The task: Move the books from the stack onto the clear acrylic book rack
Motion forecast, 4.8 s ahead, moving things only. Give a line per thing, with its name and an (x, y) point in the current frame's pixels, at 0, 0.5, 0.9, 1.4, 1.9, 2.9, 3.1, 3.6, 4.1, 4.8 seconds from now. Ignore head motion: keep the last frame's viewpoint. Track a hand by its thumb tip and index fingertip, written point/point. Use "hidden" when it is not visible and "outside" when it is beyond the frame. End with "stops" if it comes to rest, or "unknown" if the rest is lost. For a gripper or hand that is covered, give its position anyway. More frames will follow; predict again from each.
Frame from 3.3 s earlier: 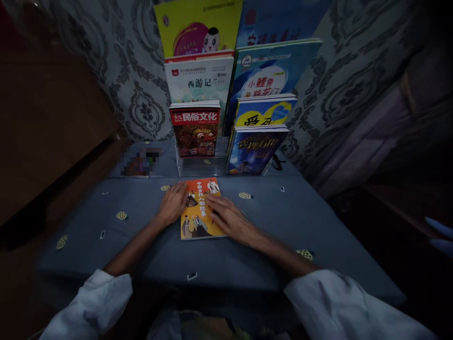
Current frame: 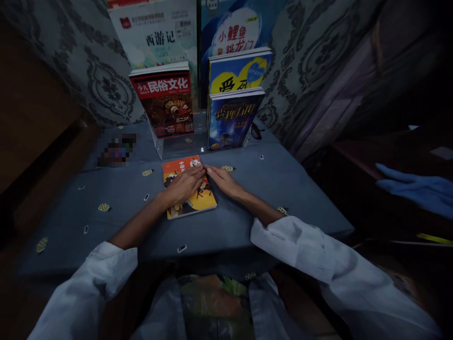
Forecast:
left hand: (203, 179)/(207, 172) (207, 193)/(211, 184) (210, 212)/(216, 200) (210, 227)/(215, 209) (177, 235)/(181, 216) (178, 234)/(179, 212) (187, 234)/(182, 208) (178, 171)/(172, 162) (175, 170)/(173, 169) (171, 211)/(184, 195)
right hand: (205, 167)/(197, 167) (210, 183)/(200, 178) (218, 203)/(207, 193) (216, 224)/(207, 202) (194, 232)/(183, 216) (189, 175)/(189, 162) (193, 186)/(191, 170) (196, 197)/(195, 179) (198, 196)/(202, 172) (212, 184)/(198, 181)

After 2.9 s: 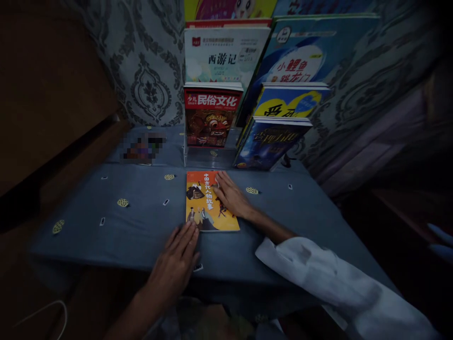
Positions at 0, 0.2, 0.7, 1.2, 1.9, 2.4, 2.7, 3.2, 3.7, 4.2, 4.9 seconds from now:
orange illustrated paperback book: (210, 200) (210, 200) (206, 201) (211, 199) (216, 206) stops
left hand: (196, 251)/(203, 227) (204, 252)/(205, 223) (201, 181)/(195, 171) (202, 180)/(200, 179) (192, 223)/(209, 210) (195, 192)/(195, 180) (209, 182)/(212, 177) (228, 184)/(235, 178) (234, 205)/(242, 201) (240, 244)/(253, 235) (183, 255)/(206, 246)
right hand: (213, 188)/(213, 175) (216, 201)/(215, 184) (218, 213)/(218, 194) (221, 213)/(227, 188) (237, 204)/(223, 198) (230, 207)/(222, 194) (231, 207)/(223, 193) (231, 207)/(223, 196) (247, 213)/(235, 207) (255, 253)/(238, 241) (212, 266)/(197, 258)

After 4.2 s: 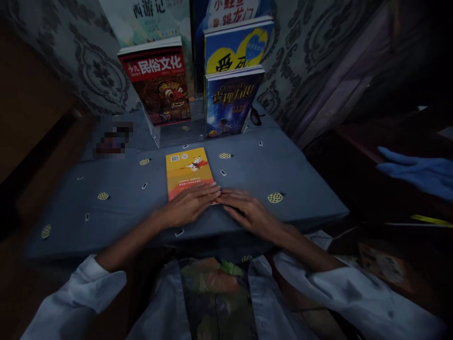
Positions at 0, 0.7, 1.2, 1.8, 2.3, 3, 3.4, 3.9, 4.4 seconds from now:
orange illustrated paperback book: (190, 178) (190, 178) (190, 178) (190, 178) (193, 182) (197, 214) (192, 210) (193, 160) (172, 110)
left hand: (211, 204)/(224, 194) (166, 226)/(184, 213) (153, 221)/(168, 211) (179, 177)/(179, 163) (178, 161)/(180, 153) (181, 193)/(186, 178) (158, 190)/(177, 183) (159, 171)/(163, 159) unknown
right hand: (224, 207)/(209, 202) (188, 228)/(175, 225) (193, 224)/(181, 226) (221, 213)/(210, 214) (195, 169)/(190, 156) (220, 230)/(202, 217) (211, 210)/(197, 196) (204, 155)/(204, 153) (184, 105)/(182, 97)

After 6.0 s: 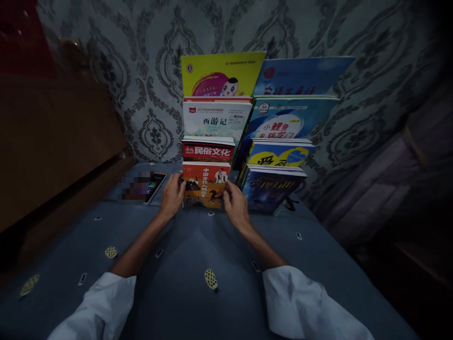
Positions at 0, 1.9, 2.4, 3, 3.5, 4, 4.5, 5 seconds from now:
black paperback book: (142, 187) (142, 187) (143, 185) (157, 238) (169, 259) (205, 272) stops
left hand: (183, 181)/(186, 177) (156, 195)/(143, 190) (150, 189)/(146, 189) (172, 256)/(172, 255) (162, 249)/(162, 235) (189, 257)/(188, 239) (195, 245)/(199, 232) (208, 240)/(224, 231)

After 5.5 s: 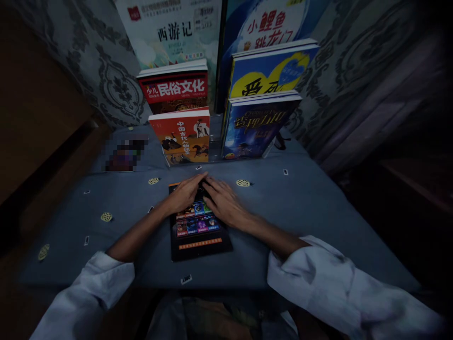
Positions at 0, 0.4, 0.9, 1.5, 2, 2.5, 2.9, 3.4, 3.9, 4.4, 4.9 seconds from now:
black paperback book: (197, 218) (197, 218) (197, 218) (195, 229) (194, 204) stops
left hand: (197, 186)/(209, 174) (202, 188)/(211, 179) (209, 201)/(219, 193) (215, 224)/(227, 215) (210, 196)/(220, 189) (213, 228)/(230, 223) (213, 238)/(228, 231) (169, 188)/(177, 178) (159, 231)/(172, 218) (157, 258)/(172, 247) (190, 256)/(207, 243)
right hand: (204, 198)/(199, 184) (210, 199)/(203, 186) (220, 219)/(207, 205) (220, 276)/(213, 234) (215, 234)/(209, 214) (215, 235)/(216, 201) (216, 233)/(212, 208) (214, 234)/(208, 211) stops

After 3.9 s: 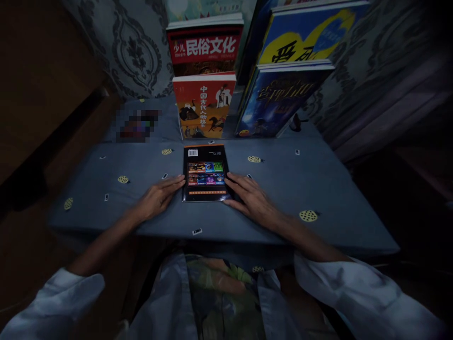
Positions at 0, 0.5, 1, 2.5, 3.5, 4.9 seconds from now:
left hand: (175, 192)/(187, 182) (173, 213)/(189, 203) (203, 213)/(220, 203) (189, 162)/(193, 150) (204, 156)/(208, 147) (218, 176)/(233, 173)
right hand: (225, 200)/(220, 180) (225, 200)/(220, 180) (225, 201)/(221, 180) (194, 162)/(187, 150) (218, 150)/(211, 145) (238, 181)/(226, 169)

